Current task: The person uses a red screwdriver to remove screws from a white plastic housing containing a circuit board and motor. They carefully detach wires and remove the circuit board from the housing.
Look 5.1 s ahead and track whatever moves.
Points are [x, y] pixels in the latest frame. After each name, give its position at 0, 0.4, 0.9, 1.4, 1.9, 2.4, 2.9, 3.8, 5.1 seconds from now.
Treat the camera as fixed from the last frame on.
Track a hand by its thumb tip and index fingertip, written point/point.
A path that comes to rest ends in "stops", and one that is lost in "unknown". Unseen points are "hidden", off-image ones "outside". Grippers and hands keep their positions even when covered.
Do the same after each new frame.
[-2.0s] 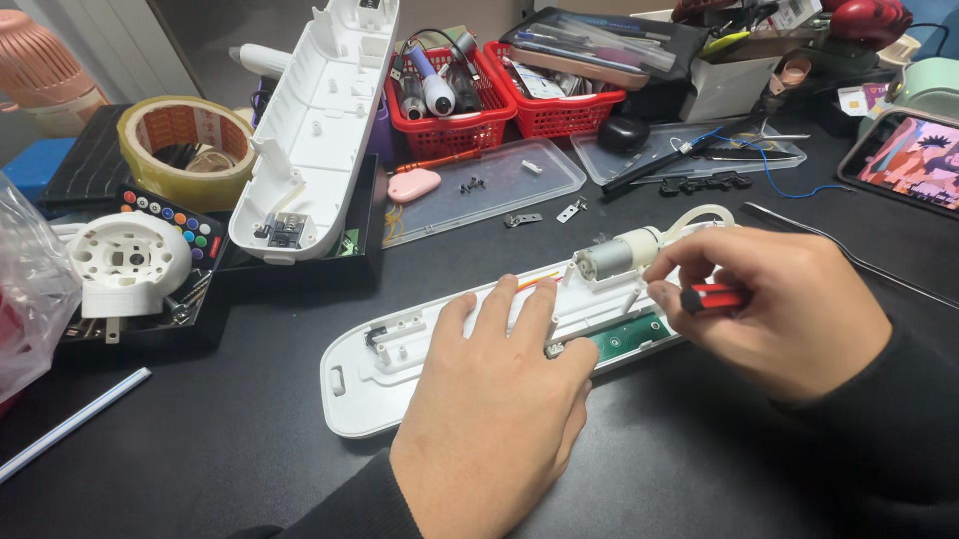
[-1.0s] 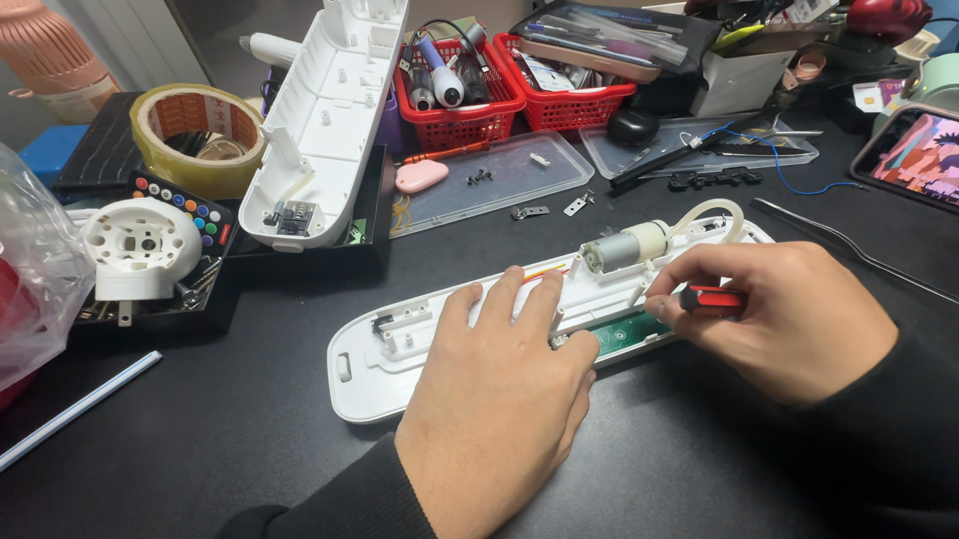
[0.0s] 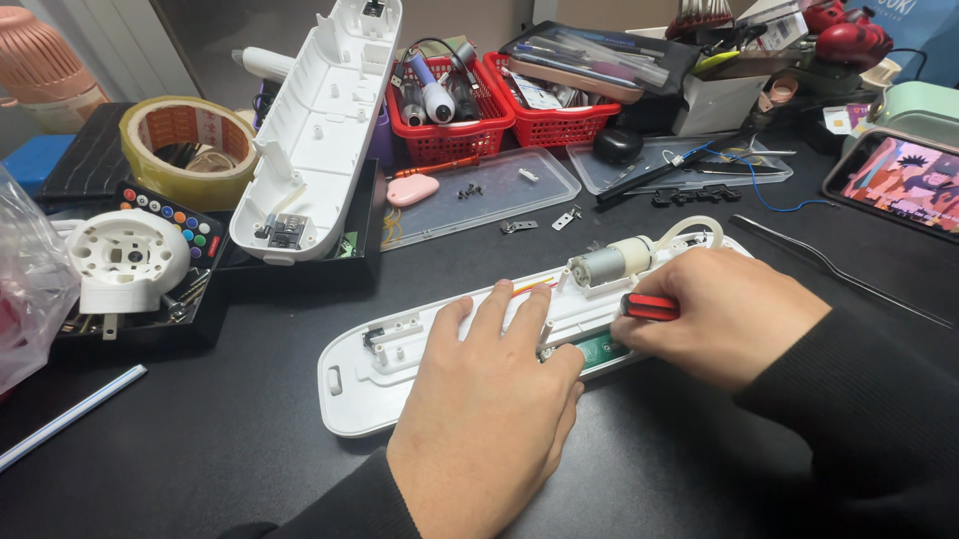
red-handled screwdriver: [650, 307] [638, 305] [625, 300] [635, 304] [671, 306] [695, 332] [685, 350] [689, 363] [720, 346]
left hand: [577, 391]/[556, 379] [570, 389]/[553, 379] [566, 390]/[554, 379] [585, 366]/[561, 374] [612, 336]/[610, 331] [618, 353]/[607, 363] [597, 351]/[594, 362] [593, 349]/[590, 350] [587, 356]/[590, 374]
right hand: [626, 333]/[687, 334] [626, 341]/[658, 363] [609, 346]/[663, 346] [613, 341]/[683, 343] [633, 332]/[688, 338] [644, 359]/[628, 378] [633, 373]/[623, 390] [625, 386]/[590, 381] [688, 348]/[679, 333]

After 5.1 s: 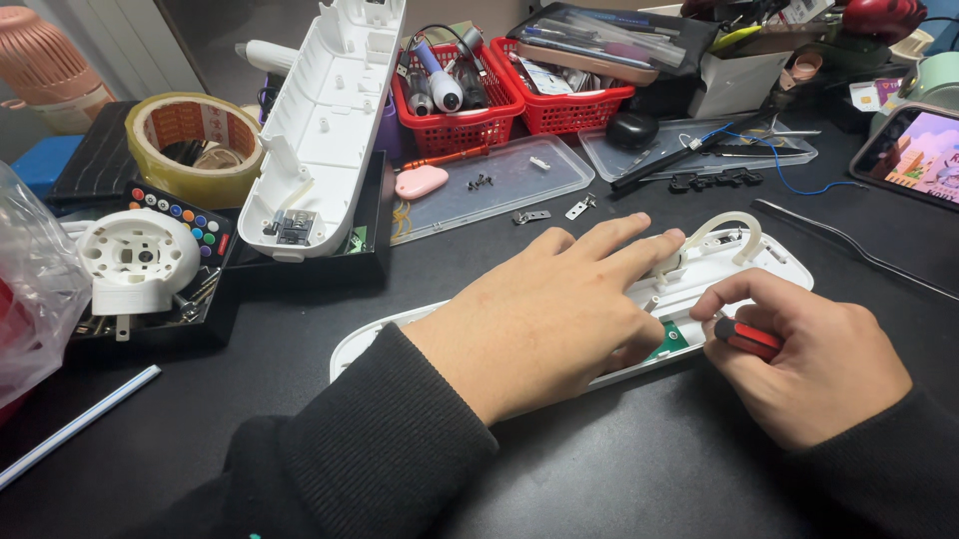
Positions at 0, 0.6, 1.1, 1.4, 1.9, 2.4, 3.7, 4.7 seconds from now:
left hand: [610, 351]/[613, 369] [624, 358]/[606, 372] [610, 362]/[605, 379] [590, 367]/[598, 374] [593, 362]/[599, 383] [594, 357]/[604, 372] [601, 361]/[633, 368] [628, 356]/[618, 378]

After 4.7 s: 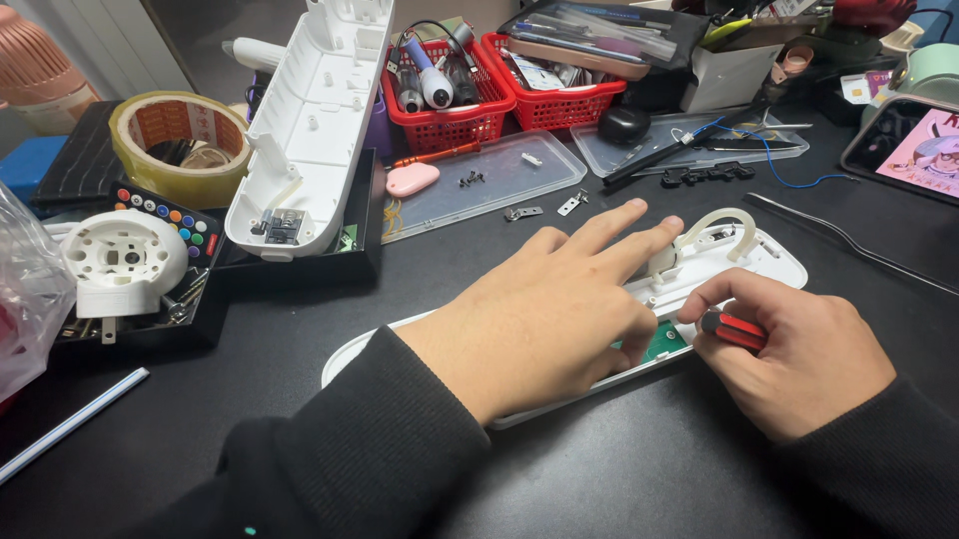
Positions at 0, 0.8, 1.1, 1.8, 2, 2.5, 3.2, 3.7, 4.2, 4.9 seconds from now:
left hand: [620, 351]/[611, 373] [620, 358]/[624, 371] [628, 362]/[624, 371] [625, 360]/[625, 372] [607, 361]/[626, 374] [623, 357]/[621, 374] [595, 356]/[608, 373] [616, 352]/[620, 367] [598, 361]/[630, 367] [595, 366]/[599, 378]

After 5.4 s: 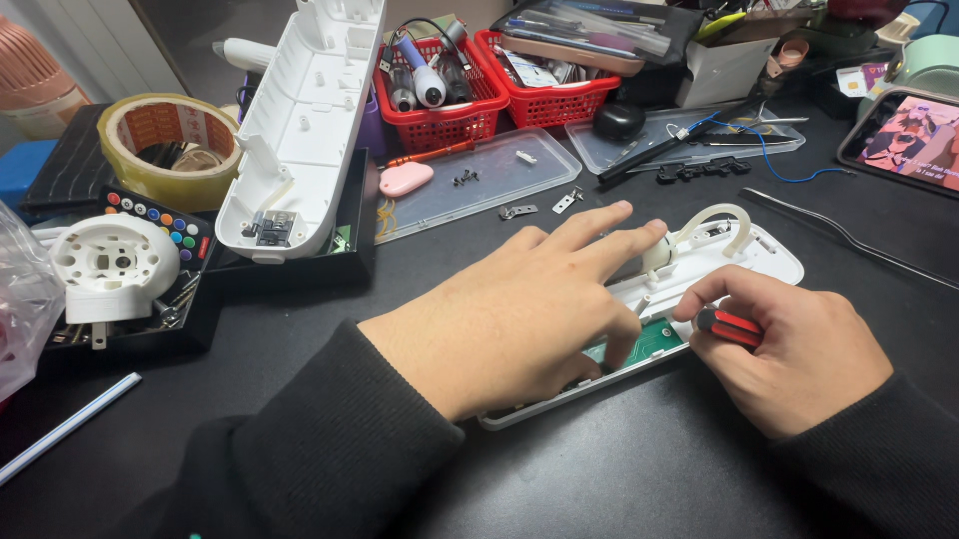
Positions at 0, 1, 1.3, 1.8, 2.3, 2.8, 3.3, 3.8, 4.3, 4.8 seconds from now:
red-handled screwdriver: [730, 326] [729, 326] [729, 326] [747, 324] [839, 304] [784, 299] [769, 304] [745, 293] [752, 292] [744, 300]
left hand: [579, 372]/[597, 374] [584, 364]/[596, 378] [561, 365]/[601, 380] [579, 365]/[590, 380] [597, 364]/[590, 379] [596, 365]/[600, 376] [587, 369]/[592, 379] [583, 371]/[593, 381] stops
right hand: [710, 343]/[686, 329] [709, 340]/[685, 326] [708, 342]/[685, 328] [702, 320]/[695, 298] [936, 298]/[874, 268] [843, 295]/[835, 242] [841, 300]/[823, 198] [795, 301]/[776, 191] [812, 291]/[783, 187] [795, 305]/[784, 228]

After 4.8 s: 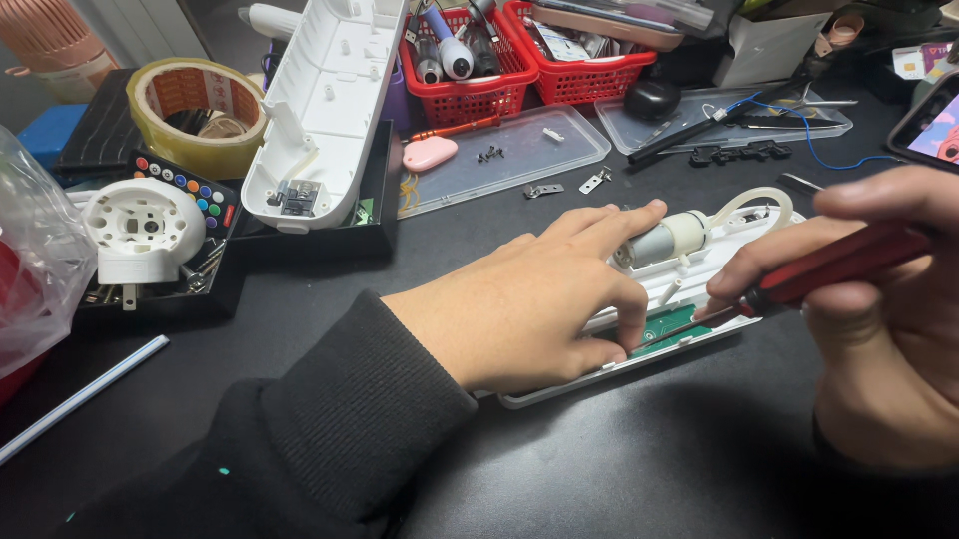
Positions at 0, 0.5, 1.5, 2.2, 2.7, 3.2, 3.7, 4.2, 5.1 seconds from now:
red-handled screwdriver: [791, 284] [842, 273] [942, 236] [940, 240] [929, 239] stops
left hand: [602, 353]/[612, 361] [610, 338]/[605, 352] [641, 305]/[637, 336] [636, 307]/[645, 328] [627, 339]/[656, 350] [634, 309]/[638, 332] [623, 332]/[637, 330] [652, 320]/[653, 343] [649, 306]/[657, 322]
right hand: [851, 291]/[841, 209] [937, 263]/[812, 256] outside/[947, 212] outside/[936, 212] outside/[924, 211] outside/[919, 212] outside/[921, 218] outside/[929, 217] outside/[932, 220]

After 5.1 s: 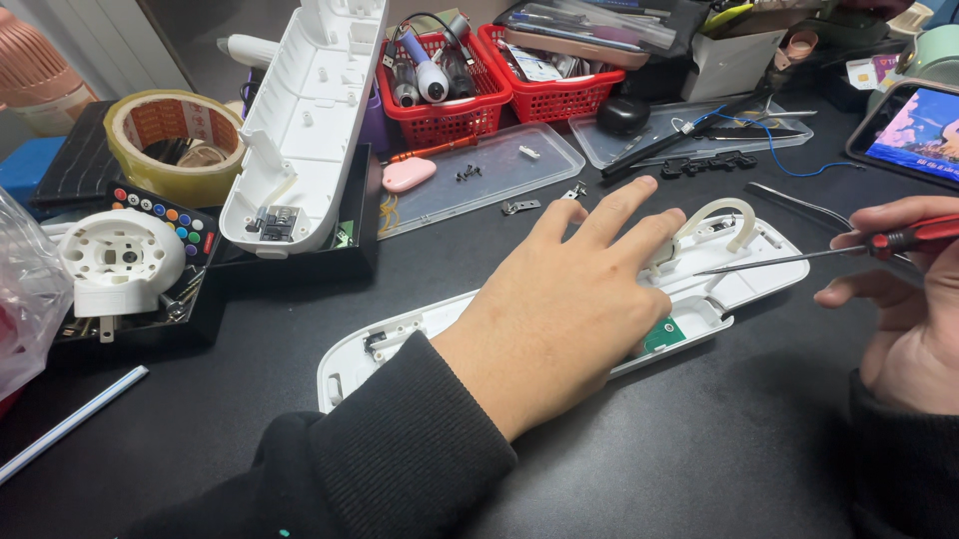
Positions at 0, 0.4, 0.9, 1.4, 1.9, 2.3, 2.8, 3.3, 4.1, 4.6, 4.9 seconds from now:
red-handled screwdriver: [880, 244] [879, 245] [878, 243] [879, 245] [879, 246] [879, 247] [878, 247] [879, 247] [879, 248] [842, 211] [773, 234]
left hand: [619, 317]/[628, 332] [616, 324]/[620, 343] [622, 312]/[617, 338] [613, 332]/[628, 342] [620, 322]/[614, 337] [622, 322]/[615, 333] [631, 332]/[629, 341] [620, 328]/[624, 345] [621, 329]/[626, 346] [619, 340]/[629, 353] [620, 340]/[630, 353]
right hand: [958, 227]/[883, 224] [956, 227]/[883, 224] [954, 225]/[880, 222] [958, 231]/[885, 223] outside/[880, 226] outside/[882, 227] outside/[880, 227] outside/[878, 227] outside/[879, 228] [951, 179]/[935, 47] [831, 219]/[826, 127]

